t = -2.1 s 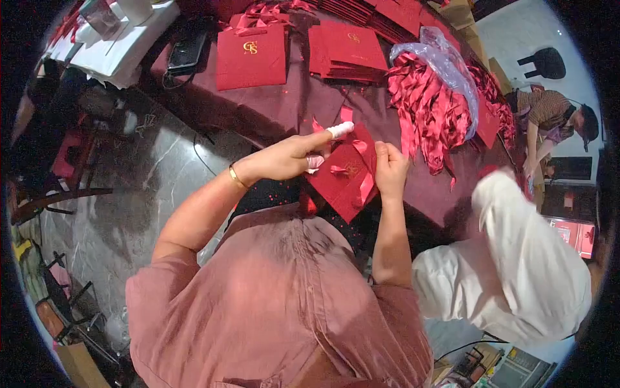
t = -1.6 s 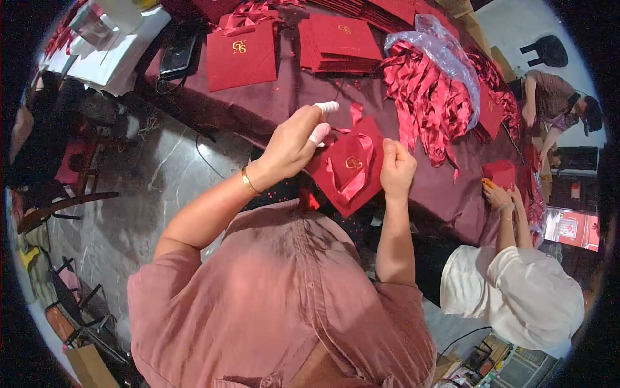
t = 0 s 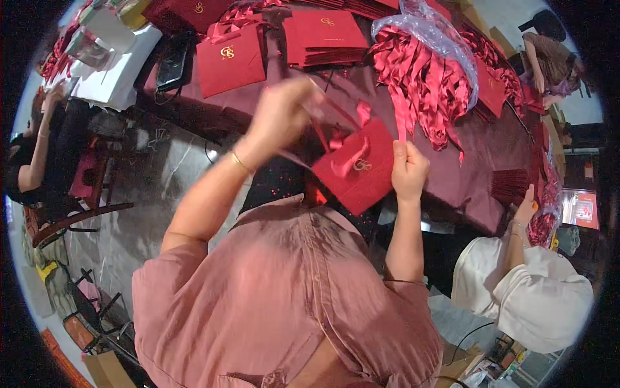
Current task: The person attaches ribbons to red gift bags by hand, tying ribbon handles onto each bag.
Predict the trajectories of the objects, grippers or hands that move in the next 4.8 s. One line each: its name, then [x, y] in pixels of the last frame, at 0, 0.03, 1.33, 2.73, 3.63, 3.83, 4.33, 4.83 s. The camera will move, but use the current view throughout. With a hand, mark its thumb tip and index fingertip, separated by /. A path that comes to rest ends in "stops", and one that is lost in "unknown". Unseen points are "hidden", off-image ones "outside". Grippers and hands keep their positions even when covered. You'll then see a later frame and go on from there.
red gift bag with gold logo: [358, 168] [361, 166] [233, 60] stops
red gift bag with gold logo: [327, 29] [327, 29] [334, 31] [343, 98] [358, 127] [357, 129] [358, 112] [356, 134]
red satin ribbon: [347, 164] [351, 144] [231, 32] stops
red satin ribbon: hidden hidden [399, 126] [404, 121] [385, 116] [389, 128] [383, 103] [384, 108]
left hand: [320, 103]/[316, 100] [312, 93]/[308, 91] [334, 45]/[321, 11] [321, 92]/[333, 59] [329, 105]/[336, 65] [326, 107]/[341, 69] [321, 110]/[333, 84] [326, 112]/[335, 83]
right hand: [395, 139]/[397, 151] [397, 139]/[399, 151] [406, 150]/[396, 137] [394, 141]/[397, 138] [348, 108]/[352, 106] [346, 111]/[350, 109] [339, 114]/[341, 114] [345, 114]/[348, 113]

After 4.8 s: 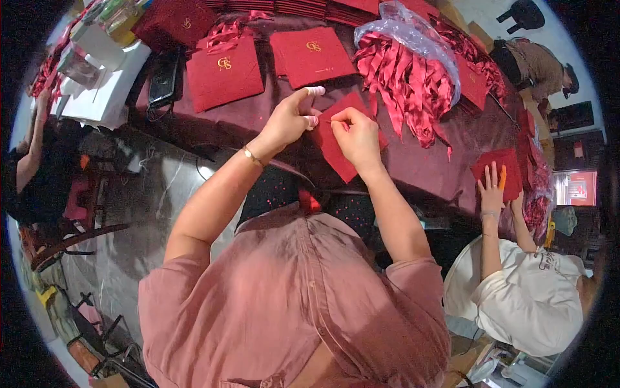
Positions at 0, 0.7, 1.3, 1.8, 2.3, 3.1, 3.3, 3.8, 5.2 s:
red gift bag with gold logo: [347, 139] [349, 127] [340, 138] [335, 137] [335, 139] [332, 147] [329, 129] [336, 149] [337, 149]
red satin ribbon: [372, 112] [370, 111] [349, 135] [354, 121] [358, 155] [350, 157] [348, 133] [343, 154] [342, 168]
left hand: [317, 120]/[324, 91] [317, 125]/[331, 97] [317, 126]/[316, 98] [312, 122]/[308, 99] [321, 111]/[325, 84] [321, 115]/[331, 76] [310, 107]/[309, 70] [311, 116]/[334, 77] [309, 113]/[311, 109]
right hand: [336, 120]/[338, 119] [332, 124]/[335, 122] [368, 91]/[381, 96] [418, 84]/[413, 84] [346, 110]/[348, 106] [336, 103]/[343, 103] [357, 95]/[354, 98] [353, 114]/[353, 122] [370, 118]/[370, 114]

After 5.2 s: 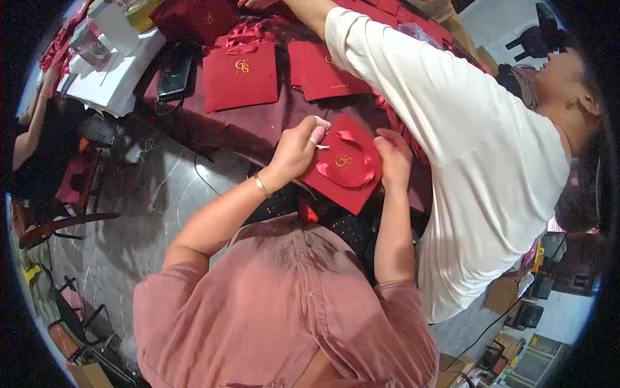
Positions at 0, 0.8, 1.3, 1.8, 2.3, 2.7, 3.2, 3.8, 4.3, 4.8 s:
red gift bag with gold logo: [344, 165] [355, 173] [360, 149] [363, 152] [358, 153] [356, 163] [357, 164] [357, 163] [358, 162] [353, 162]
red satin ribbon: [347, 183] [306, 133] [350, 105] [353, 106] [352, 107] [351, 114] [348, 112] stops
red satin ribbon: hidden hidden hidden [404, 136] [396, 132] [396, 142] [391, 147] [385, 149] stops
left hand: [322, 126]/[324, 122] [298, 109]/[286, 117] [317, 130]/[316, 106] [335, 141]/[342, 118] [331, 137]/[343, 109] [331, 141]/[346, 101] [330, 138]/[340, 102] stops
right hand: [378, 137]/[379, 133] [380, 162]/[376, 146] [385, 170]/[373, 145] [405, 157]/[402, 150] [370, 141]/[373, 138] [350, 143]/[353, 142] [345, 143]/[351, 147] [341, 148]/[347, 152] [342, 145]/[348, 149] [337, 144]/[346, 147]

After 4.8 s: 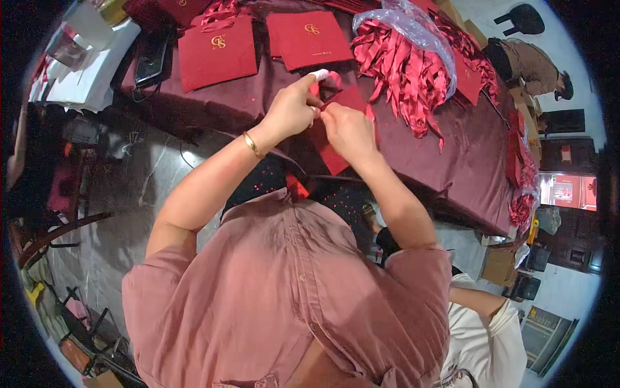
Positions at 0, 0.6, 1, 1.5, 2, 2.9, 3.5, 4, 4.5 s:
red gift bag with gold logo: [339, 131] [340, 129] [339, 132] [334, 135] [339, 136] [339, 147] [324, 149] [319, 159] [334, 152]
red satin ribbon: [370, 113] [354, 134] [355, 147] [337, 139] [352, 143] [355, 163] [327, 160] hidden hidden
left hand: [315, 109]/[324, 74] [319, 113]/[318, 81] [325, 100]/[328, 71] [326, 101]/[332, 61] [331, 102]/[338, 59] [333, 111]/[355, 80] [321, 120]/[341, 87] [323, 119]/[348, 95] [335, 125]/[363, 95]
right hand: [321, 113]/[331, 116] [382, 80]/[385, 83] [364, 92]/[364, 93] [345, 96]/[350, 97] [351, 100]/[357, 102] [349, 110]/[352, 115] [339, 117]/[344, 118] [340, 120]/[344, 119] [351, 116]/[351, 119]

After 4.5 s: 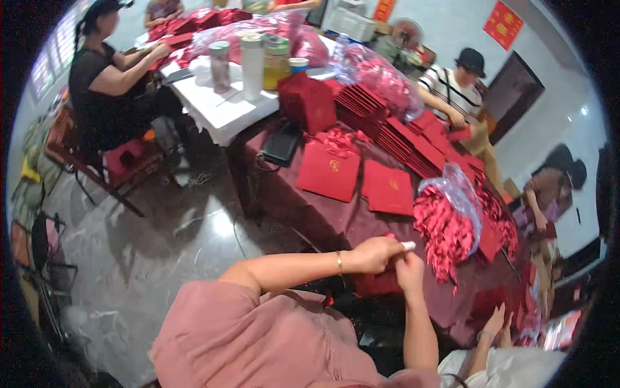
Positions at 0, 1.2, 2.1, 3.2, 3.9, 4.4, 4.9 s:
red gift bag with gold logo: [378, 276] [378, 279] [380, 272] [386, 275] [397, 278] stops
red satin ribbon: hidden hidden [392, 234] hidden [404, 235] [410, 242] [403, 242]
red satin ribbon: hidden [383, 286] [382, 283] [385, 286] [395, 289] stops
left hand: [387, 258]/[413, 241] [396, 250]/[409, 241] [390, 251]/[404, 232] [391, 251]/[411, 227] [387, 258]/[417, 241] [383, 260]/[409, 245] [401, 251]/[390, 250]
right hand: [398, 255]/[396, 257] [403, 254]/[403, 257] [401, 255]/[404, 259] [409, 253]/[406, 257] [430, 251]/[427, 264] [430, 255]/[427, 267] [428, 256]/[424, 264]

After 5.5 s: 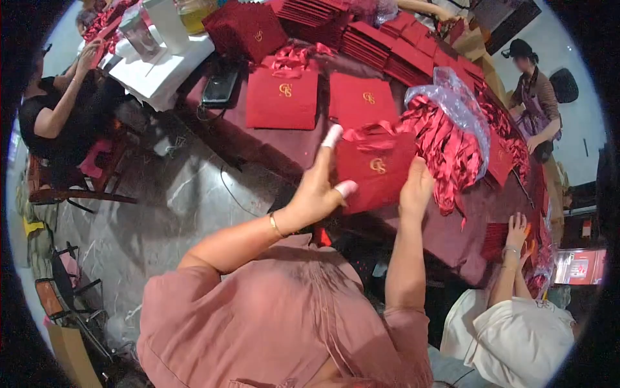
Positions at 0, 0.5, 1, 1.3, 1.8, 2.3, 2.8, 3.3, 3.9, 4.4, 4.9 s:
red gift bag with gold logo: [376, 172] [290, 94] [293, 80] stops
red gift bag with gold logo: [364, 102] [364, 102] [364, 102] [365, 107] [376, 146] [381, 167] [374, 192] [376, 197] stops
red gift bag with gold logo: hidden hidden hidden hidden [358, 95] [373, 136] stops
red satin ribbon: [373, 127] [279, 57] [285, 50] [285, 50] [285, 50] [285, 50] [285, 50] [285, 50] hidden hidden hidden
red satin ribbon: [372, 145] [278, 73] [286, 58] [286, 58] [286, 58] [286, 58] [286, 58] [286, 58] [286, 58] hidden hidden
red satin ribbon: hidden hidden [409, 133] [411, 136] [430, 167] [408, 176] [410, 178] [405, 168] [405, 166] [409, 193] [403, 187]
left hand: [346, 177]/[326, 121] [274, 123]/[280, 102] [342, 108]/[343, 90] [379, 119]/[369, 92] [375, 142]/[374, 119] [361, 152]/[377, 131] [355, 166]/[374, 135] [352, 168]/[372, 136] [352, 172]/[373, 143] [351, 177]/[365, 148] [353, 180]/[370, 150]
right hand: [417, 155]/[405, 163] [395, 172]/[398, 168] [405, 159]/[403, 145] [407, 154]/[404, 145] [430, 182]/[431, 177] [384, 185]/[384, 180] [379, 173]/[380, 168] [369, 170]/[373, 170] [367, 174]/[370, 174] [369, 177]/[372, 174] [365, 179]/[369, 179]

